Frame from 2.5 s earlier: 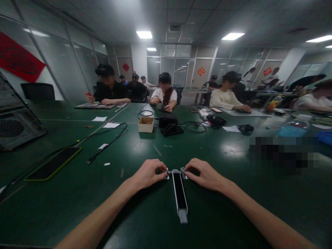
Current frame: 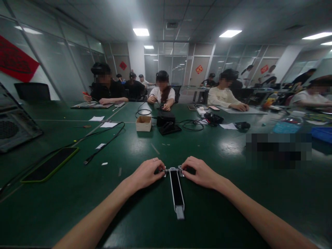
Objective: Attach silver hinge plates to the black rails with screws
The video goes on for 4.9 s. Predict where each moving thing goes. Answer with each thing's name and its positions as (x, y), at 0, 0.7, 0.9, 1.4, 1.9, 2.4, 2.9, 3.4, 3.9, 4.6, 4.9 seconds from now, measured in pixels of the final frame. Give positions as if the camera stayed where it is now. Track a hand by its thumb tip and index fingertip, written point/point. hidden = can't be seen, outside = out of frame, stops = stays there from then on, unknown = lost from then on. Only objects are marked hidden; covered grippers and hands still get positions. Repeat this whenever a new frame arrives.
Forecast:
left hand: (163, 173)/(164, 171) (163, 173)/(164, 172) (164, 173)/(164, 171) (164, 174)/(164, 171) (163, 174)/(163, 172) (163, 174)/(162, 172) (162, 175)/(163, 172) (161, 175)/(162, 172) (164, 174)/(164, 172) (164, 163)/(162, 171) (160, 161)/(158, 169)
right hand: (183, 172)/(182, 171) (183, 172)/(182, 172) (183, 172)/(182, 172) (183, 172)/(182, 171) (183, 173)/(181, 172) (181, 172)/(180, 172) (182, 172)/(180, 172) (182, 171)/(180, 172) (182, 172)/(181, 172) (182, 172)/(181, 170) (173, 193)/(167, 181)

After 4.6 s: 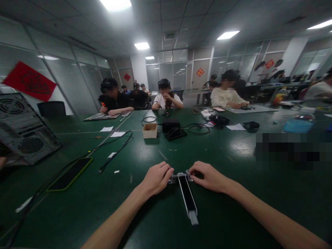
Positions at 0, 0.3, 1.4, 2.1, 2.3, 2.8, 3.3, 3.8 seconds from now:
black rail with silver hinge plates: (187, 194) (186, 194) (221, 149) (223, 148) (225, 147) stops
right hand: (191, 176)/(190, 175) (184, 197)/(177, 185) (223, 153)/(216, 144) (224, 147)/(217, 139) stops

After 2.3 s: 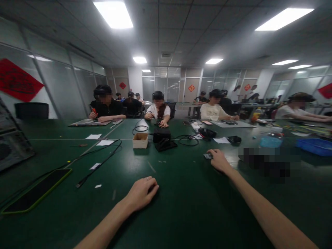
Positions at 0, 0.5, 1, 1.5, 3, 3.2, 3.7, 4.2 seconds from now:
black rail with silver hinge plates: (213, 160) (214, 160) (214, 161) (214, 161) (214, 161) (220, 164) stops
right hand: (215, 159)/(208, 152) (215, 161)/(208, 154) (214, 161)/(207, 154) (214, 160)/(208, 153) (214, 159)/(209, 150) (215, 155)/(220, 149) (214, 159)/(221, 155) (215, 159)/(223, 154)

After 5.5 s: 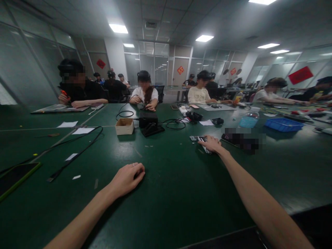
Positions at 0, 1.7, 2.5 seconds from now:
right hand: (199, 141)/(205, 136) (200, 141)/(206, 140) (200, 143)/(204, 145)

